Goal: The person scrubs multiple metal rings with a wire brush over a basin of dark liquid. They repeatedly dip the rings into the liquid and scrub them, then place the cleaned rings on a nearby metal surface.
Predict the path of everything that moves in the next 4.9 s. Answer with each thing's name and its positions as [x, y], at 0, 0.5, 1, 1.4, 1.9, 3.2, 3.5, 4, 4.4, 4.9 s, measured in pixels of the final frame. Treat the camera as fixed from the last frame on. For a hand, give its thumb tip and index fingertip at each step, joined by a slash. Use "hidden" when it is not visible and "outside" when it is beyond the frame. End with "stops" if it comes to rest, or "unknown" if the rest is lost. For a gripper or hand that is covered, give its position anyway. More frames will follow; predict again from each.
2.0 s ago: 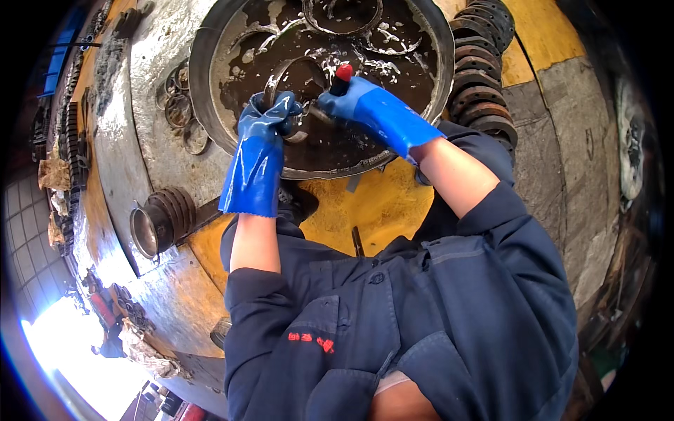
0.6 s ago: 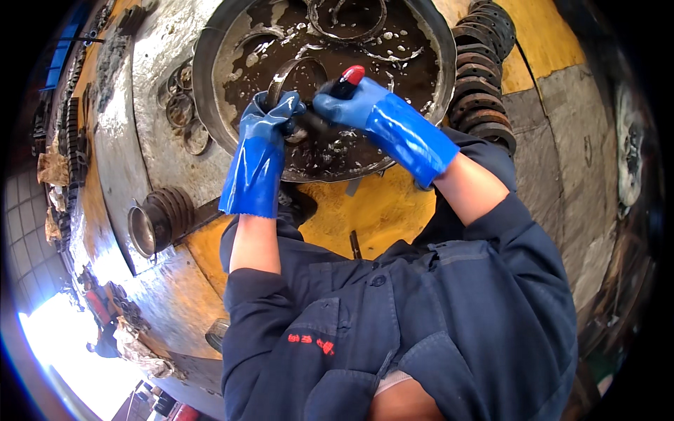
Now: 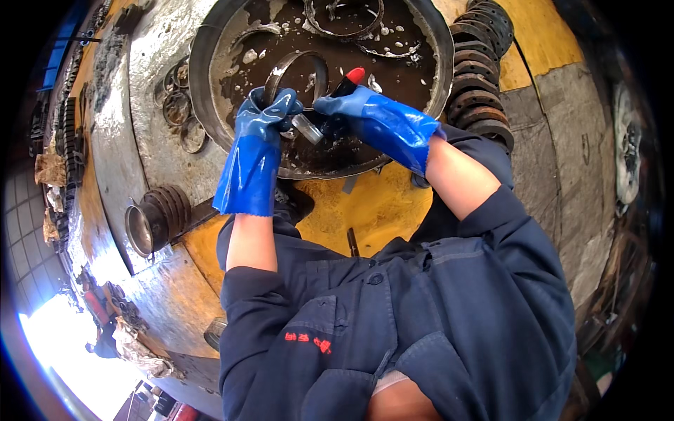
brush with red-tipped black handle: [331, 102] [336, 82] [331, 75] [329, 99] [332, 90] [332, 79] [360, 76] [319, 94] stops
large steel bearing ring: [297, 91] [294, 93] [295, 94] [284, 86] [275, 79] [287, 102] [278, 96] [286, 101] [288, 95] [287, 101]
left hand: [290, 93]/[279, 91] [290, 94]/[279, 90] [290, 95]/[283, 92] [268, 91]/[261, 91] [227, 98]/[236, 106] [292, 126]/[285, 108] [252, 107]/[244, 100] [274, 97]/[266, 97] stops
right hand: [312, 98]/[317, 109] [325, 89]/[332, 89] [322, 80]/[325, 63] [315, 95]/[311, 100] [314, 83]/[319, 94] [308, 93]/[311, 91] [344, 69]/[351, 75] [311, 88]/[305, 70] [305, 109]/[314, 111] [319, 103]/[314, 86]

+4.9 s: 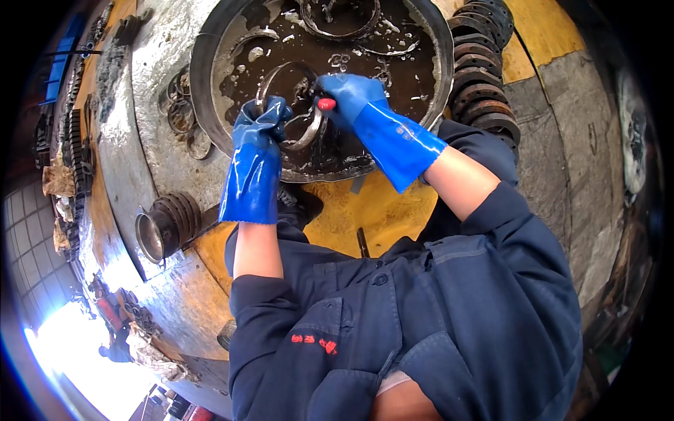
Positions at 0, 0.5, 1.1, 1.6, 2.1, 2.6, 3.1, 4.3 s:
brush with red-tipped black handle: [321, 101] [323, 86] [355, 79] [342, 97] [347, 84] [331, 104] [365, 76] [364, 76]
large steel bearing ring: [290, 105] [289, 106] [305, 99] [315, 115] [313, 115] [302, 122] [301, 118] [269, 95]
left hand: [277, 103]/[270, 99] [279, 103]/[275, 100] [316, 109]/[309, 107] [299, 107]/[289, 96] [297, 96]/[311, 104] [280, 97]/[300, 105] [240, 104]/[272, 104] [203, 111]/[236, 122]
right hand: [321, 105]/[316, 88] [323, 97]/[325, 86] [342, 84]/[350, 89] [334, 109]/[339, 111] [340, 92]/[342, 78] [314, 108]/[318, 100] [351, 78]/[356, 84] [351, 63]/[348, 70]

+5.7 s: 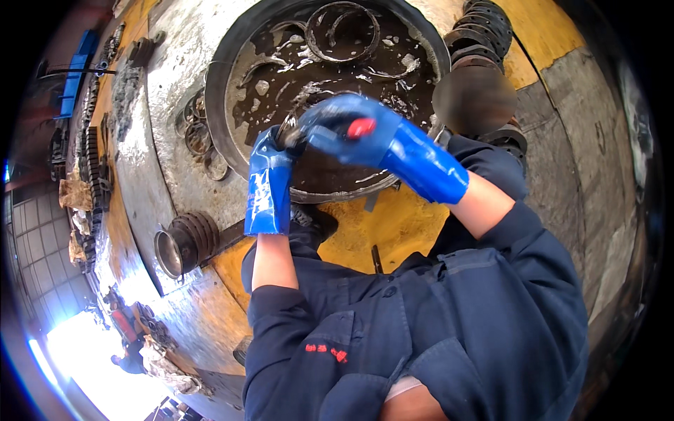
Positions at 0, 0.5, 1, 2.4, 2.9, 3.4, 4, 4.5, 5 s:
brush with red-tipped black handle: [329, 125] [373, 83] [361, 118] [370, 96] [360, 80] [362, 112] [364, 88] [374, 92] [337, 161]
large steel bearing ring: [292, 132] [294, 124] [285, 120] [302, 137] [306, 131] [284, 121] [312, 109] [302, 115] [291, 126]
left hand: [302, 138]/[292, 131] [278, 135]/[269, 128] [254, 121]/[260, 121] [259, 127]/[272, 124] [263, 122]/[282, 131] [236, 125]/[261, 131] [287, 116]/[297, 116] [283, 132]/[289, 133] [276, 132]/[274, 138]
right hand: [318, 134]/[310, 122] [351, 75]/[352, 81] [347, 116]/[353, 123] [355, 95]/[360, 104] [347, 73]/[341, 81] [354, 109]/[354, 124] [354, 79]/[355, 89] [360, 90]/[366, 101] [326, 167]/[324, 153]

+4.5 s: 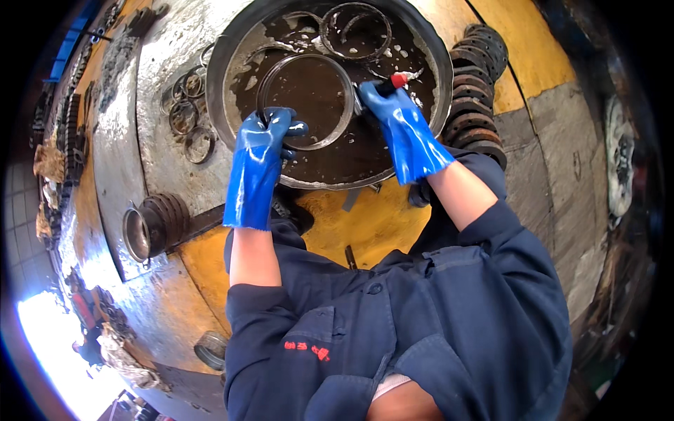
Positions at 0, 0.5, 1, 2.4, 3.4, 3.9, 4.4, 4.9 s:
brush with red-tipped black handle: [375, 92] [336, 150] [364, 134] [371, 138] stops
large steel bearing ring: [306, 101] [301, 103] [292, 113] [312, 109] [309, 108] [308, 106] [287, 89] [280, 91]
left hand: [286, 113]/[289, 117] [278, 113]/[272, 120] [276, 121]/[272, 128] [293, 121]/[289, 123] [288, 122]/[285, 124] [287, 120]/[286, 125] [263, 110]/[268, 114] [258, 112]/[265, 115]
right hand: [363, 88]/[365, 99] [324, 155]/[322, 141] [352, 137]/[353, 128] [364, 143]/[373, 137] stops

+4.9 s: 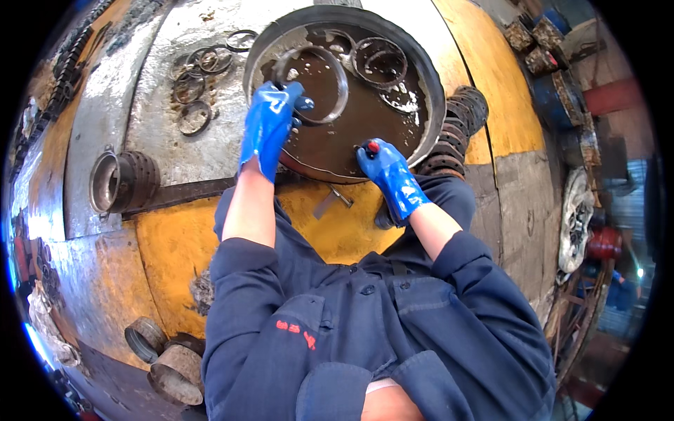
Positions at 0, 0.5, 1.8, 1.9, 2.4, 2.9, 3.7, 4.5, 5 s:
brush with red-tipped black handle: [369, 148] [371, 153] [333, 160] [334, 159] [306, 154] [311, 144] [366, 137] [370, 112] [379, 104]
large steel bearing ring: [311, 85] [282, 42] hidden hidden hidden hidden [242, 31] [242, 31] hidden
steel bearing ring: [379, 62] [379, 62] [379, 62] [385, 61] [340, 51] [306, 105] [348, 139] [339, 119] [345, 122]
left hand: [301, 89]/[300, 96] [263, 52]/[272, 59] [382, 81]/[375, 78] [396, 74]/[388, 68] [359, 63]/[355, 64] [320, 80]/[320, 85] [355, 129]/[360, 136] [330, 146]/[315, 136] [325, 136]/[323, 131]
right hand: [362, 152]/[367, 151] [362, 154]/[366, 152] [345, 169]/[341, 165] [344, 168]/[341, 164] [316, 163]/[322, 162] [318, 153]/[319, 151] [367, 141]/[370, 137] [368, 108]/[360, 111] [365, 100]/[353, 99]

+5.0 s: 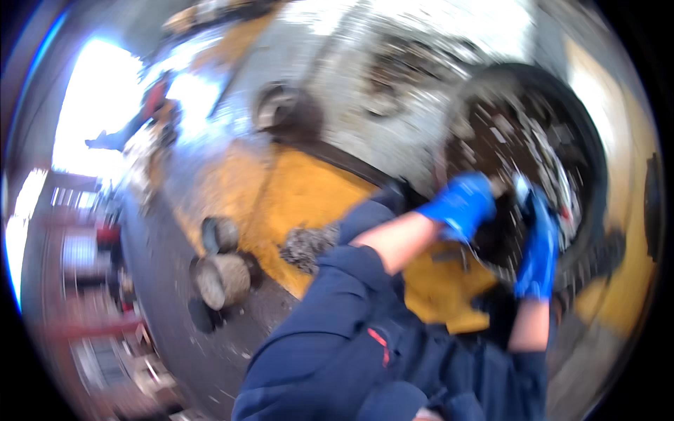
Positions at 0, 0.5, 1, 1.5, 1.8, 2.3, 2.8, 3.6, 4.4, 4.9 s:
brush with red-tipped black handle: [542, 205] [536, 204] [531, 200] [512, 187] [500, 201] [479, 238] [502, 215] [523, 190] [512, 202] [523, 206]
steel bearing ring: [505, 200] [481, 199] [489, 200] [484, 202] [478, 207] [469, 197] [485, 173] [485, 184] [496, 190] [501, 181]
left hand: [482, 203]/[483, 197] [470, 188]/[469, 181] [481, 191]/[480, 184] [484, 183]/[479, 181] [483, 181]/[471, 177] [472, 183]/[457, 179] [474, 155]/[463, 155] [474, 181]/[470, 175] [481, 193]/[481, 182] [487, 181]/[483, 172]
right hand: [533, 194]/[525, 184] [528, 198]/[522, 198] [528, 192]/[520, 197] [507, 183]/[502, 179] [487, 203]/[482, 191] [476, 243]/[475, 233] [498, 218]/[497, 208] [520, 188]/[514, 176] [512, 202]/[515, 187] [511, 202]/[508, 198]

